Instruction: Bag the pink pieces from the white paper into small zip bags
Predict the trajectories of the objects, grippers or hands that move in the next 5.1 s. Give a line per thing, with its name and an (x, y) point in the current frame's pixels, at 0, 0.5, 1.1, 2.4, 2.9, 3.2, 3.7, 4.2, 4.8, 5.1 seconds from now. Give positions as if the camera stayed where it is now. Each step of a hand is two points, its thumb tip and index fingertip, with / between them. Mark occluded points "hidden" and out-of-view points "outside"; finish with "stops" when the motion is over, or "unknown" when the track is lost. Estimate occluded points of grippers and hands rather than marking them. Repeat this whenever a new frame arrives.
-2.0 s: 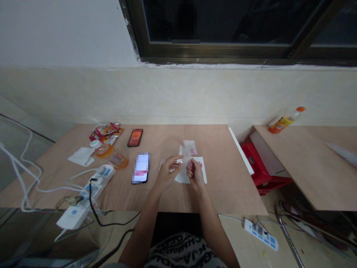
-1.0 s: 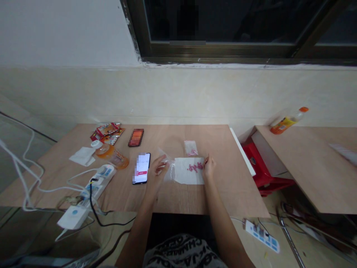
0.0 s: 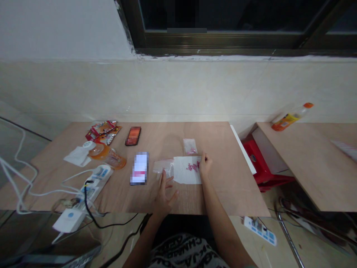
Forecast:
left hand: (176, 189)/(163, 170) (178, 195)/(165, 177) (174, 191)/(170, 180) (174, 165)/(171, 155) stops
right hand: (204, 153)/(202, 162) (204, 152)/(202, 161) (203, 152)/(202, 161) (205, 153)/(202, 161) (205, 153)/(202, 161) (202, 153)/(199, 161) (212, 151)/(206, 155) (193, 148)/(196, 150) (195, 149)/(195, 151) (197, 155)/(198, 156)

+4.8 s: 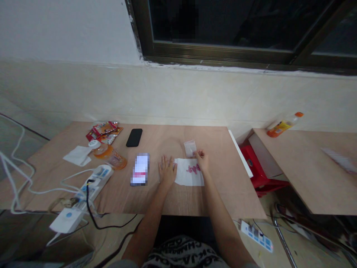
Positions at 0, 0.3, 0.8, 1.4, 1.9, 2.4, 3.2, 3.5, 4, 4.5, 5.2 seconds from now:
small clear zip bag: (190, 148) (191, 153) (186, 162) (187, 166) (185, 164) (185, 167) (187, 174) (184, 173) (184, 170) (180, 169) (180, 172)
left hand: (176, 165)/(172, 157) (177, 165)/(171, 156) (176, 156)/(179, 157) (182, 163)/(181, 165) (186, 167)/(186, 167) (183, 166)/(184, 169) (191, 182)/(188, 167) (188, 176)/(185, 166) (186, 173)/(181, 164) (172, 162)/(174, 160) (178, 169)/(173, 160)
right hand: (195, 151)/(196, 154) (197, 157)/(198, 158) (195, 162)/(194, 162) (193, 163)/(195, 163) (186, 165)/(184, 170) (187, 167)/(186, 173) (192, 168)/(194, 176) (190, 168)/(190, 170) (190, 165)/(186, 170) (191, 164)/(183, 164) (190, 164)/(187, 173)

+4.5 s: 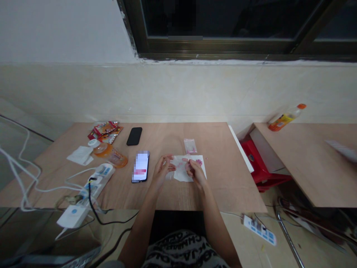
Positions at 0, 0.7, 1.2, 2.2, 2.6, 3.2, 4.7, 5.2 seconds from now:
small clear zip bag: (178, 165) (178, 168) (178, 170) (167, 166) (167, 166) (169, 166) hidden hidden
left hand: (170, 158)/(172, 157) (176, 165)/(171, 157) (176, 165)/(173, 158) (165, 167)/(164, 161) (164, 167)/(163, 163) (171, 165)/(167, 158) (174, 164)/(172, 156) (174, 165)/(172, 156)
right hand: (189, 160)/(182, 161) (189, 160)/(186, 170) (186, 161)/(188, 169) (193, 153)/(193, 161) (191, 157)/(191, 161) (192, 157)/(191, 158) (213, 151)/(204, 152) (202, 147)/(199, 147)

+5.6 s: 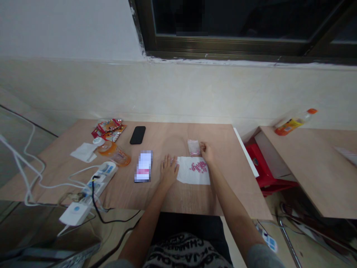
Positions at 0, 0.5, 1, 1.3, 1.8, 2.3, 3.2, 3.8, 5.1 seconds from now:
small clear zip bag: (194, 147) (194, 147) (194, 147) (194, 147) (194, 147) (194, 147) (194, 147) (190, 155) (193, 168)
right hand: (201, 149)/(200, 144) (201, 159)/(200, 157) (192, 157)/(192, 157) (191, 155)/(192, 156) (199, 163)/(199, 164) (209, 161)/(209, 162) (209, 162)/(208, 163) (202, 165)/(193, 167) (197, 171)/(195, 174)

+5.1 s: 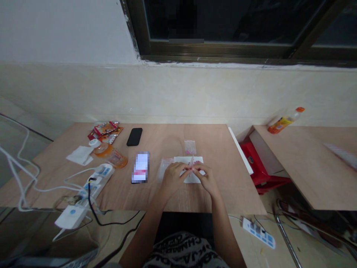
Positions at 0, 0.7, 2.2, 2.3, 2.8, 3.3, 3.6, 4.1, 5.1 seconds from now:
small clear zip bag: (189, 167) (188, 168) (186, 165) (189, 164) (194, 164) (190, 166) (185, 171) (182, 173) (167, 170)
left hand: (192, 170)/(190, 171) (188, 170)/(191, 171) (184, 172)/(185, 175) (184, 172)/(186, 172) (179, 164)/(185, 164) (181, 164)/(184, 167) (184, 165)/(182, 169) (181, 165)/(179, 169) (165, 171)/(164, 168)
right hand: (192, 169)/(190, 172) (191, 168)/(190, 171) (184, 167)/(183, 167) (187, 165)/(187, 164) (203, 162)/(194, 163) (198, 163)/(191, 166) (195, 164)/(190, 170) (191, 164)/(190, 175) (208, 158)/(205, 169)

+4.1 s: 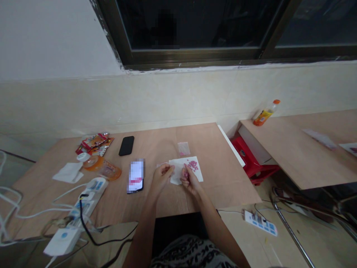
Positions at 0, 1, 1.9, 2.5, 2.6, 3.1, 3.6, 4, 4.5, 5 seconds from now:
small clear zip bag: (177, 174) (163, 173) (162, 173) (163, 172) stops
left hand: (176, 167)/(174, 171) (161, 176)/(159, 172) (158, 184)/(157, 176) (168, 186)/(166, 175) (171, 186)/(168, 174) (172, 183)/(166, 170) (179, 174)/(174, 163) (190, 168)/(187, 159) (192, 165)/(188, 158) (191, 164)/(186, 159)
right hand: (185, 165)/(185, 176) (201, 157)/(200, 167) (199, 156)/(196, 164) stops

